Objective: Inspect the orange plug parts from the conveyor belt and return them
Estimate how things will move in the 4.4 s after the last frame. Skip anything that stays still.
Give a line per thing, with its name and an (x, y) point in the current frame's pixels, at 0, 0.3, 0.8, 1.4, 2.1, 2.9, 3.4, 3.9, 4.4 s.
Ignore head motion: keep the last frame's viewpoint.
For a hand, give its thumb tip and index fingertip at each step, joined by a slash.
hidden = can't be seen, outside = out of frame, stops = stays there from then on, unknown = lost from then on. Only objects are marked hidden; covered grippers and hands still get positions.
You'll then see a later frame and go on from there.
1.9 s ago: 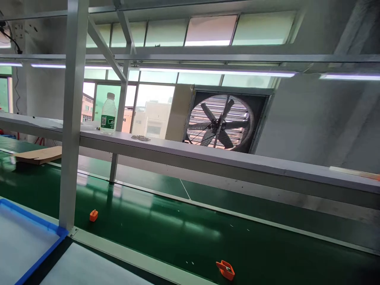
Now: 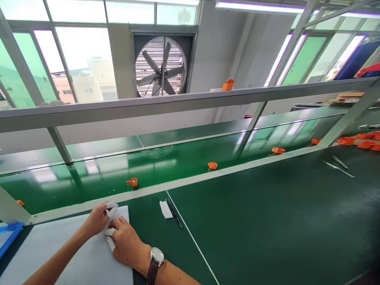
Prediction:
orange plug adapter: (133, 183) (133, 183) (122, 185) (82, 239) (79, 240) (89, 244) (98, 245) (100, 244) (101, 247)
left hand: (113, 212)/(118, 210) (129, 194)/(128, 189) (123, 190)/(122, 184) (95, 243)/(99, 230) (94, 241)/(101, 233) (94, 245)/(103, 233) (97, 245)/(105, 232) (95, 250)/(102, 230) (99, 248)/(100, 235)
right hand: (112, 241)/(109, 239) (115, 245)/(109, 238) (114, 247)/(109, 240) (104, 238)/(101, 229) (106, 241)/(100, 235) (101, 245)/(99, 231) (102, 247)/(98, 231) (112, 236)/(102, 231) (112, 237)/(103, 234)

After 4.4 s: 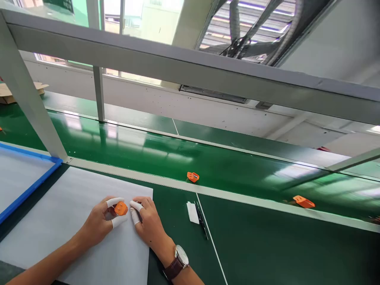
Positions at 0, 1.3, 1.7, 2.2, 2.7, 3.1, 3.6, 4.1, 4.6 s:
orange plug adapter: (121, 209) (87, 150) stops
orange plug adapter: (193, 177) (193, 177) (179, 174) (159, 189) (121, 214) (111, 213) (112, 211) (114, 210) (118, 212)
left hand: (124, 215)/(125, 203) (167, 177)/(166, 159) (165, 172)/(167, 162) (147, 186)/(145, 173) (124, 211)/(127, 200) (120, 215)/(128, 207) (123, 211)/(125, 208) (123, 215)/(132, 206) (122, 216)/(131, 203)
right hand: (135, 209)/(128, 203) (134, 214)/(132, 209) (134, 216)/(131, 208) (135, 211)/(131, 201) (132, 212)/(129, 204) (129, 221)/(125, 210) (130, 218)/(125, 207) (131, 217)/(124, 207) (128, 216)/(127, 200)

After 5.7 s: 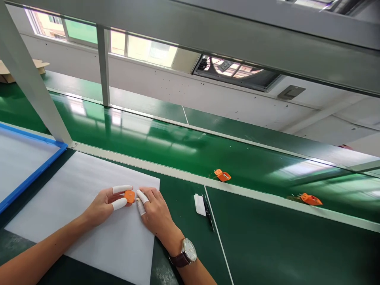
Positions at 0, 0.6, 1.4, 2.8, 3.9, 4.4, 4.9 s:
orange plug adapter: (129, 196) (125, 180) outside stops
orange plug adapter: (223, 175) (223, 175) (223, 175) (143, 182) (128, 199) stops
left hand: (129, 199)/(132, 187) (132, 187)/(127, 174) (157, 163)/(157, 159) (138, 184)/(142, 176) (129, 202)/(132, 197) (128, 198)/(135, 193) (129, 202)/(134, 191)
right hand: (140, 199)/(136, 192) (140, 198)/(138, 198) (140, 200)/(138, 202) (141, 194)/(142, 181) (138, 203)/(138, 195) (136, 205)/(133, 197) (133, 206)/(132, 194)

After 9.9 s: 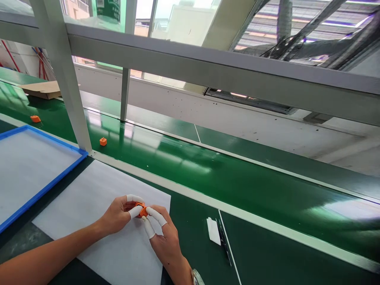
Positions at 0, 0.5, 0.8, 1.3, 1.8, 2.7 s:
orange plug adapter: (141, 210) (144, 211) (144, 212) (144, 210) (146, 210) (147, 158)
left hand: (143, 207)/(147, 203) (143, 211)/(149, 203) (143, 215)/(150, 206) (142, 213)/(146, 204) (143, 208)/(148, 202) (146, 158)/(144, 153)
right hand: (148, 218)/(146, 208) (147, 218)/(145, 204) (146, 217)/(145, 200) (147, 217)/(147, 199) (151, 210)/(148, 199) (152, 211)/(147, 207)

